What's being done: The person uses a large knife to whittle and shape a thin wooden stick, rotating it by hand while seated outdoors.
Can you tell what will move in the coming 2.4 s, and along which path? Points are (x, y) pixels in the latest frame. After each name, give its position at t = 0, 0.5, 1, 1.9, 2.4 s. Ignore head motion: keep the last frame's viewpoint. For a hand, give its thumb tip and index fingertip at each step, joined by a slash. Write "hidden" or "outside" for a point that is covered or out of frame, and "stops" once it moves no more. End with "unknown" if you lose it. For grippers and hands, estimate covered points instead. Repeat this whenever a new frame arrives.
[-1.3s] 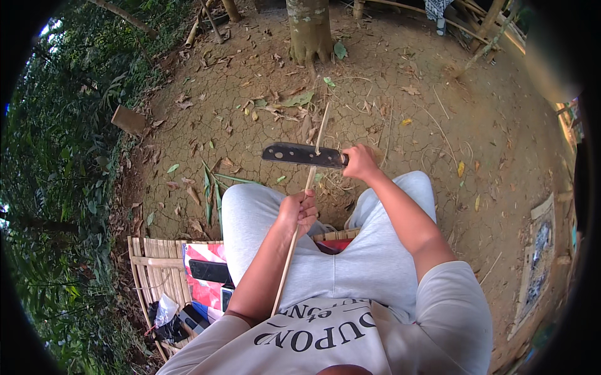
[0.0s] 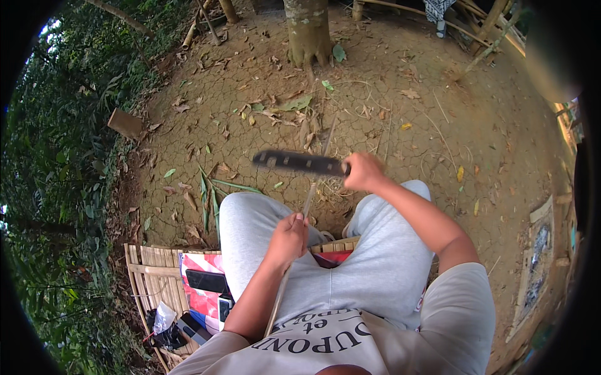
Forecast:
large dark-bladed knife: (313, 165) (381, 156) (319, 160) (307, 185) (399, 137)
thin wooden stick: (305, 212) (309, 201) (318, 211) (308, 203) (310, 208)
right hand: (355, 172)/(354, 169) (376, 166)/(384, 162) (356, 177)/(357, 175) (354, 193)/(353, 190) (390, 129)/(393, 132)

